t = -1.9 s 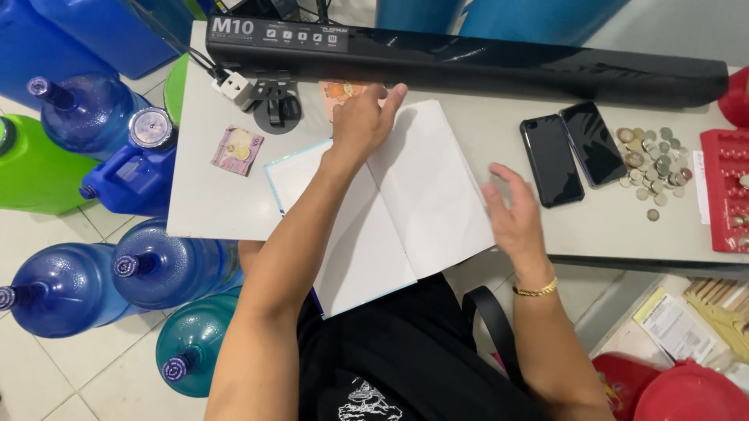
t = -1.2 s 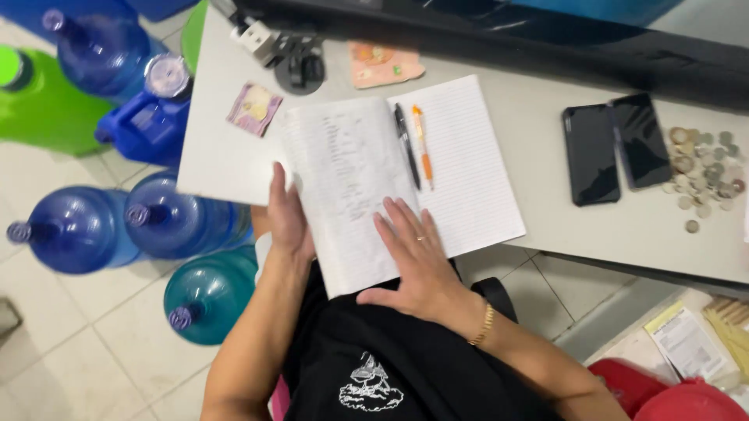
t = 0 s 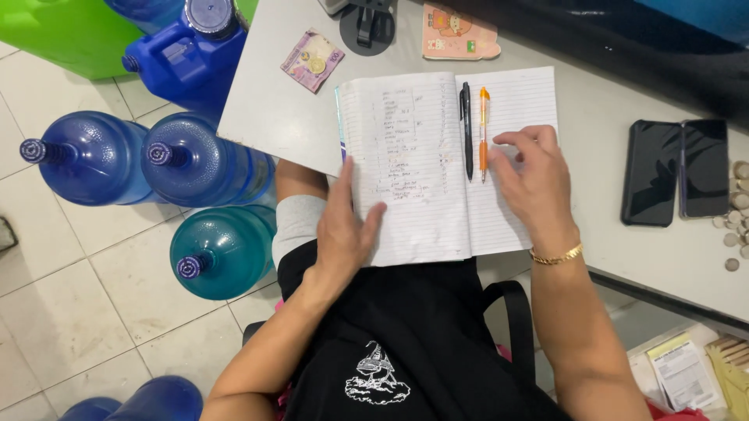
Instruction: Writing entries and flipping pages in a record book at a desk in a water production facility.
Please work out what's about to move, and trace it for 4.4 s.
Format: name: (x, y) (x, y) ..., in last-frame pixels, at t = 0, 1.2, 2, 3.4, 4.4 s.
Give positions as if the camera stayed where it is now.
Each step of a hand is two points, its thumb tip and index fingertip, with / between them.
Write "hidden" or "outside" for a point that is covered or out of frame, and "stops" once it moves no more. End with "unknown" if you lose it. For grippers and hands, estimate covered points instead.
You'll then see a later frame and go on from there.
orange pen: (483, 132) (585, 118) (527, 166) (498, 170) (403, 254)
black pen: (467, 131) (569, 129) (602, 150) stops
left hand: (380, 206)/(345, 159) (425, 248)/(450, 208) (457, 233)/(454, 192) (449, 235)/(446, 192) (355, 207)/(351, 178)
right hand: (490, 154)/(495, 143) (574, 150)/(584, 149) (499, 150)/(479, 163) (463, 148)/(470, 171) (384, 224)/(397, 206)

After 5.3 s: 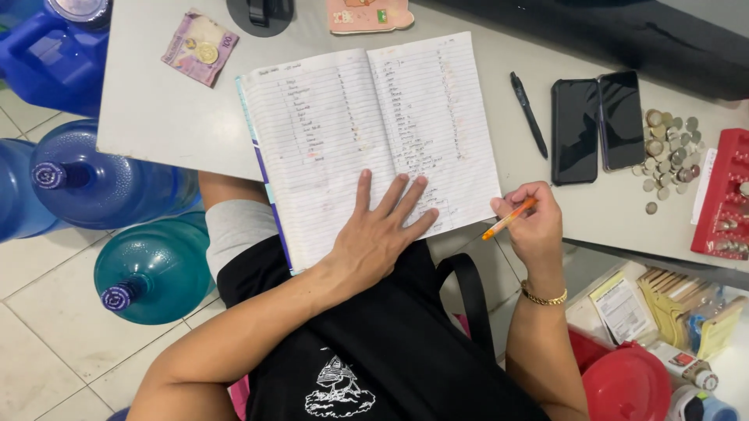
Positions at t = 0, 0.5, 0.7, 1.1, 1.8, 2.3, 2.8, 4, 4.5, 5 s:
orange pen: (513, 216) (524, 180) (528, 171) (525, 173) (523, 173) (525, 172) (533, 153) (521, 153) stops
left hand: (401, 246)/(433, 214) (439, 247)/(478, 220) (449, 250)/(486, 222) (452, 249)/(488, 219) (458, 250)/(491, 221) (457, 250)/(491, 222) (448, 253)/(491, 222) stops
right hand: (490, 199)/(516, 201) (480, 155)/(491, 144) (467, 147)/(484, 161) (477, 150)/(490, 173) (478, 151)/(492, 175) (481, 149)/(495, 174) (484, 133)/(496, 157) (478, 131)/(490, 155) stops

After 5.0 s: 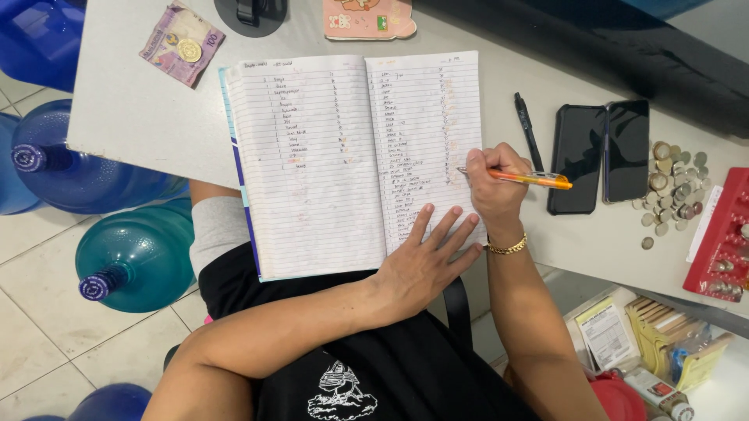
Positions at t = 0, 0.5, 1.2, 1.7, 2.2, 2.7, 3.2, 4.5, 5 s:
orange pen: (518, 177) (517, 177) (519, 177) (533, 170) (509, 135) (500, 126) stops
black pen: (529, 134) (529, 134) (529, 134) (529, 134) (529, 134) (528, 137) (551, 144) (500, 217) (494, 215)
left hand: (433, 275)/(477, 249) (431, 276)/(477, 249) (438, 273)/(479, 248) (436, 273)/(479, 248) (426, 278)/(474, 251) (424, 281)/(473, 251) (434, 279)/(477, 248) (432, 284)/(464, 259) (428, 284)/(456, 262)
right hand: (473, 150)/(483, 176) (474, 150)/(482, 176) (477, 151)/(484, 177) (485, 143)/(496, 170) (499, 149)/(512, 157) (535, 144)/(547, 138) (546, 171)/(550, 180) (474, 179)/(481, 208) (471, 179)/(476, 206)

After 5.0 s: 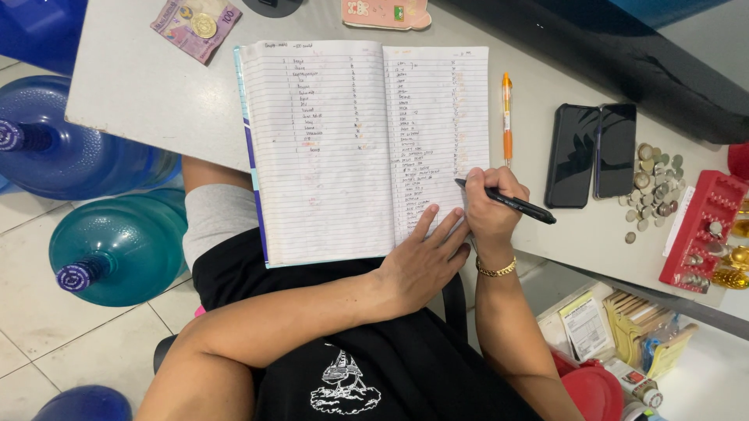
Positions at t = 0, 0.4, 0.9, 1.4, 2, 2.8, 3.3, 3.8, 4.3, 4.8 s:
left hand: (436, 271)/(463, 249) (432, 273)/(463, 250) (430, 274)/(462, 249) (430, 275)/(461, 250) (430, 276)/(460, 250) (431, 273)/(460, 248) (433, 273)/(460, 249) (438, 289)/(459, 268) stops

